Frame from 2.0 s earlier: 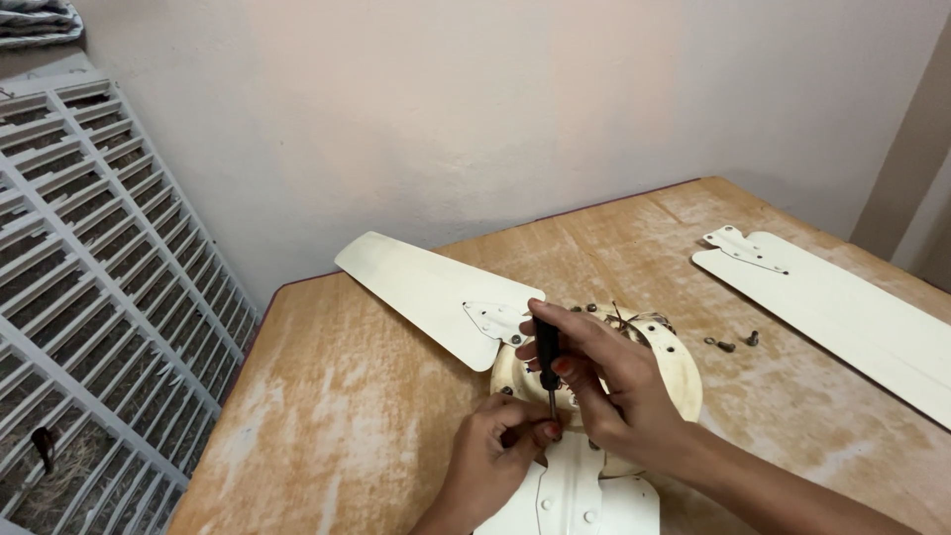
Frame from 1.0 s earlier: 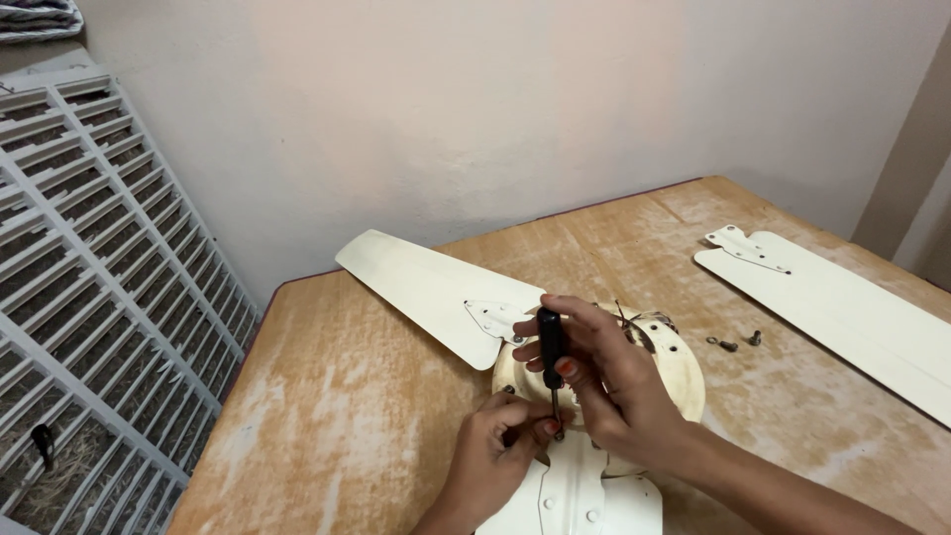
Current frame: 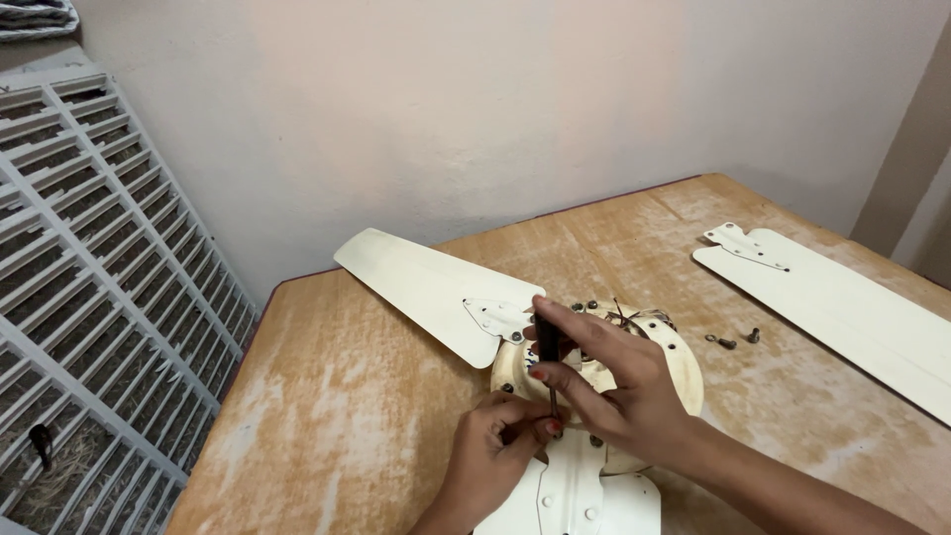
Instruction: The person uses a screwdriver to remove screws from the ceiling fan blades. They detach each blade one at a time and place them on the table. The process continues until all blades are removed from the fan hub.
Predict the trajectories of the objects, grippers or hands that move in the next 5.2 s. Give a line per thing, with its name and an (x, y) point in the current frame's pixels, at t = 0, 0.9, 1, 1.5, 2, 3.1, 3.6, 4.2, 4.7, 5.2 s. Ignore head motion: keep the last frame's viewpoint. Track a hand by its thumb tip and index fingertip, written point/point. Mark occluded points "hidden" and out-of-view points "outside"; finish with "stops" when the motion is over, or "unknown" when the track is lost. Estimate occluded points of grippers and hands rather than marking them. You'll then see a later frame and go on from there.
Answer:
black-handled screwdriver: (548, 358) (551, 359) (552, 359) (550, 360) (566, 340) (571, 389) (655, 317) (792, 326) (762, 268) (698, 342)
small dark metal screw: (557, 435) (557, 436) (556, 436) (557, 436) (554, 431) hidden hidden hidden (731, 344) (731, 344)
left hand: (552, 426)/(557, 416) (551, 426)/(554, 416) (551, 425)/(555, 419) (553, 428)/(558, 418) (557, 441)/(563, 419) (524, 399)/(504, 394) (580, 448)/(551, 362) (596, 469)/(591, 419) (563, 433)/(563, 405) (559, 450)/(556, 423)
right hand: (547, 371)/(539, 301) (549, 367)/(542, 305) (548, 366)/(541, 301) (561, 354)/(546, 308) (578, 339)/(573, 276) (539, 425)/(516, 396) (628, 342)/(611, 320) (749, 347)/(756, 329) (725, 268)/(737, 277) (673, 288)/(671, 325)

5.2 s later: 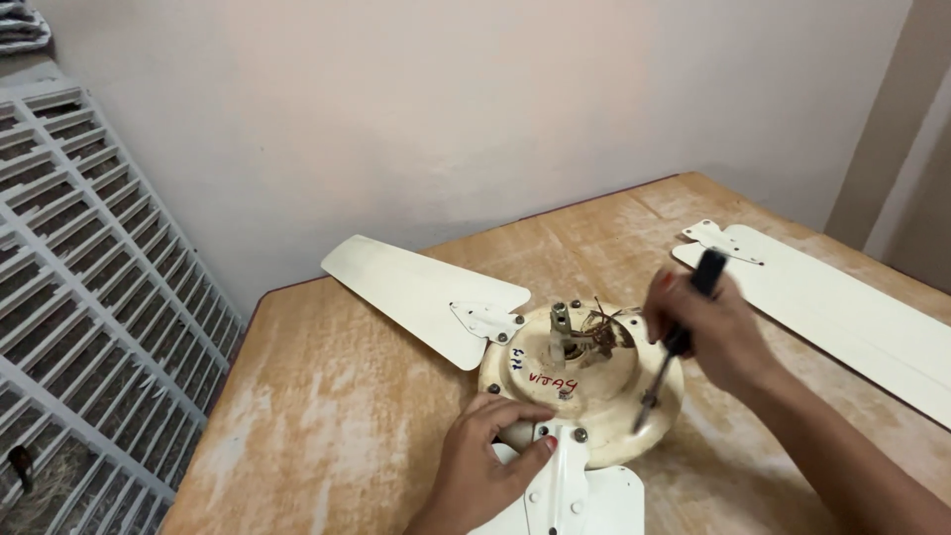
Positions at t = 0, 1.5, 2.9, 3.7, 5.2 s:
black-handled screwdriver: (679, 336) (623, 366) (592, 354) (584, 361) (577, 378)
left hand: (549, 447)/(545, 420) (585, 427)/(586, 410) (581, 422)/(580, 398) (579, 428)/(585, 415) (577, 427)/(591, 425)
right hand: (654, 285)/(653, 320) (588, 371)/(598, 374) (576, 367)/(580, 328) (573, 374)/(562, 342) (584, 378)/(552, 369)

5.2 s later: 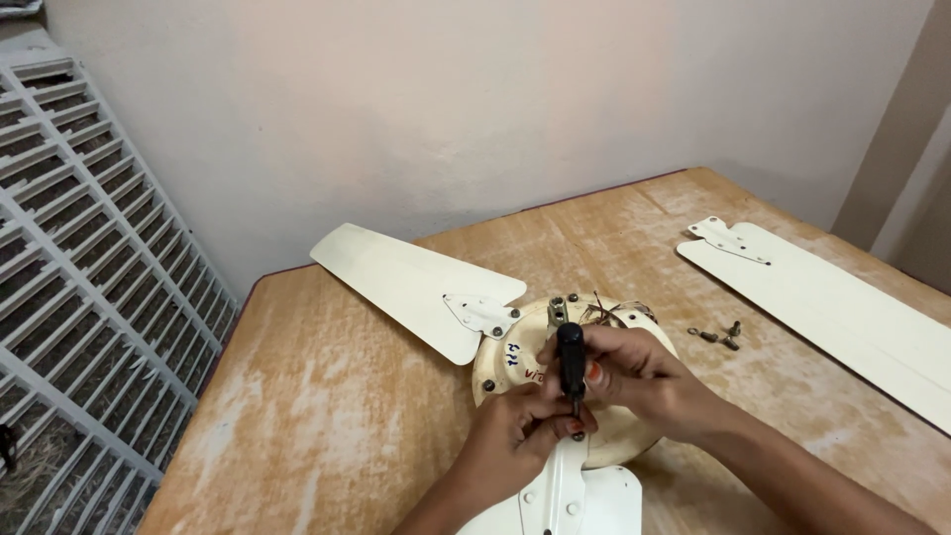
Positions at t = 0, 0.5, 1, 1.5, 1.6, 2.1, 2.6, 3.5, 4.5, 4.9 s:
black-handled screwdriver: (572, 374) (579, 370) (574, 374) (575, 370) (580, 366) stops
left hand: (570, 424)/(585, 423) (571, 419)/(587, 414) (578, 426)/(590, 423) (578, 421)/(585, 420) (577, 417)/(586, 416) (576, 420)/(589, 409) (576, 420)/(589, 420) (575, 417)/(593, 413) (581, 418)/(597, 408) (575, 417)/(590, 418)
right hand: (579, 374)/(546, 364) (580, 373)/(557, 354) (579, 363)/(551, 311) (590, 357)/(543, 329) (586, 360)/(552, 325) (583, 360)/(560, 307) (590, 353)/(575, 312) (587, 351)/(568, 294) (589, 354)/(575, 298) (592, 361)/(578, 316)

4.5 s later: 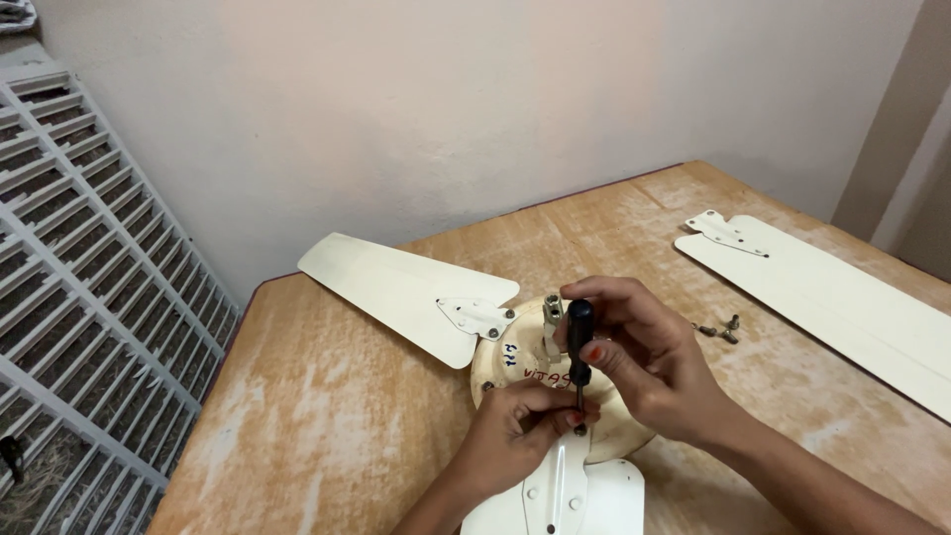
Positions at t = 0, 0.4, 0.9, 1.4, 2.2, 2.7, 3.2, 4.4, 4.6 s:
left hand: (577, 415)/(593, 404) (572, 415)/(587, 415) (572, 415)/(582, 410) (568, 414)/(574, 409) (571, 414)/(585, 404) (569, 411)/(585, 401) (572, 417)/(587, 402) (575, 410)/(585, 409) (577, 410)/(587, 410)
right hand: (582, 352)/(567, 296) (584, 358)/(570, 314) (589, 353)/(565, 314) (576, 359)/(560, 312) (574, 370)/(564, 319) (579, 366)/(568, 317) (577, 361)/(567, 313) (574, 354)/(566, 304) (572, 353)/(569, 297)

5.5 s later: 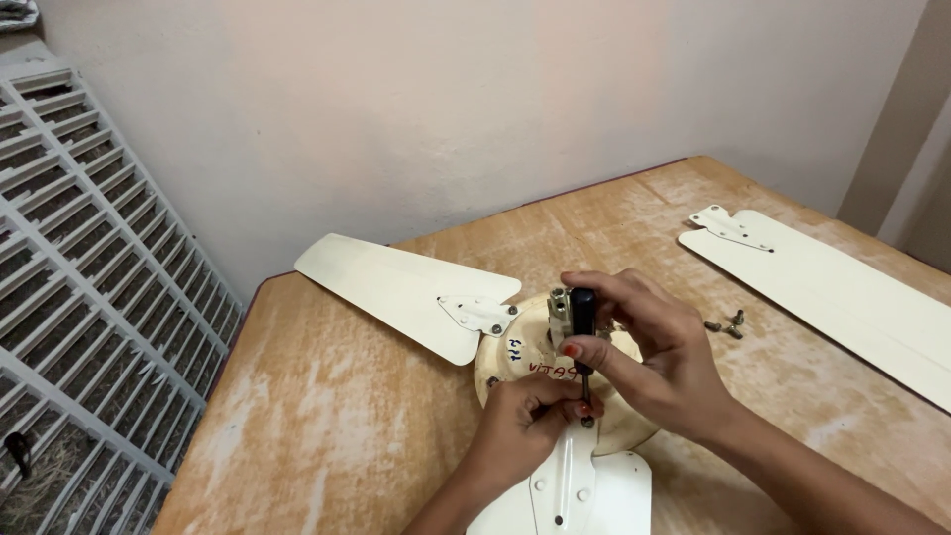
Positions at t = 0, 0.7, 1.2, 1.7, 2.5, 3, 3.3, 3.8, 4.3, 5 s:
right hand: (573, 355)/(568, 284) (583, 357)/(570, 289) (603, 336)/(576, 290) (594, 351)/(578, 286) (600, 349)/(574, 301) (581, 356)/(573, 292) (609, 349)/(567, 302) (577, 349)/(579, 283) (605, 353)/(576, 301) (599, 343)/(593, 289)

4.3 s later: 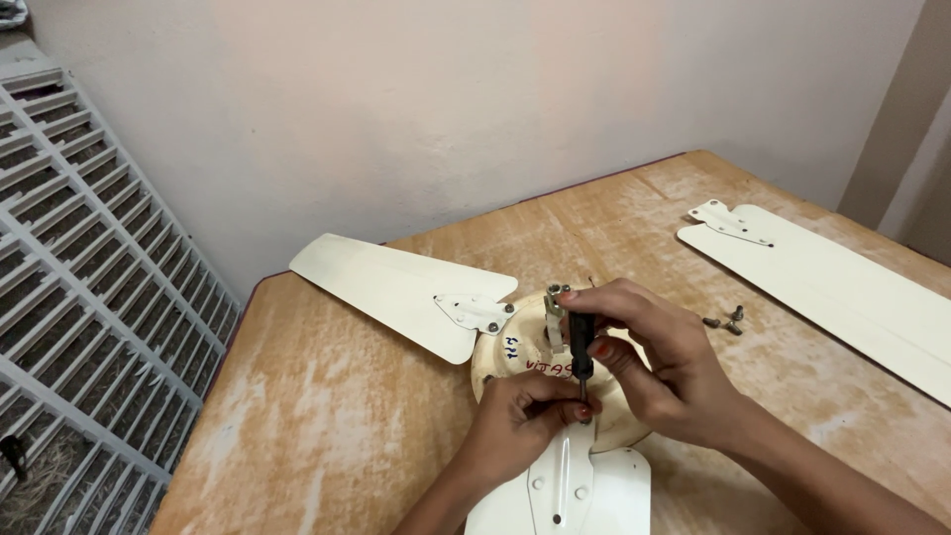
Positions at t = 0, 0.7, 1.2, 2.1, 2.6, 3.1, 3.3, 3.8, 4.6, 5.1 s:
black-handled screwdriver: (581, 352) (587, 349) (595, 346) (592, 341) (604, 329) (676, 287) (645, 324) (607, 377) (670, 308) (772, 315)
small dark metal screw: (585, 418) (585, 417) (588, 417) (586, 419) (589, 418) (588, 416) (570, 375) hidden hidden hidden
left hand: (581, 409)/(591, 402) (579, 408)/(591, 401) (582, 408)/(590, 397) (587, 435)/(592, 406) (576, 425)/(572, 405) (578, 424)/(568, 414) (559, 395)/(541, 380) (553, 389)/(535, 372) (609, 449)/(576, 365) (616, 459)/(585, 411)
right hand: (602, 350)/(572, 298) (595, 340)/(589, 285) (586, 351)/(598, 258) (591, 337)/(589, 267) (615, 313)/(621, 246) (679, 254)/(676, 207) (593, 327)/(581, 313) (571, 410)/(535, 377) (640, 335)/(618, 304) (733, 345)/(746, 325)

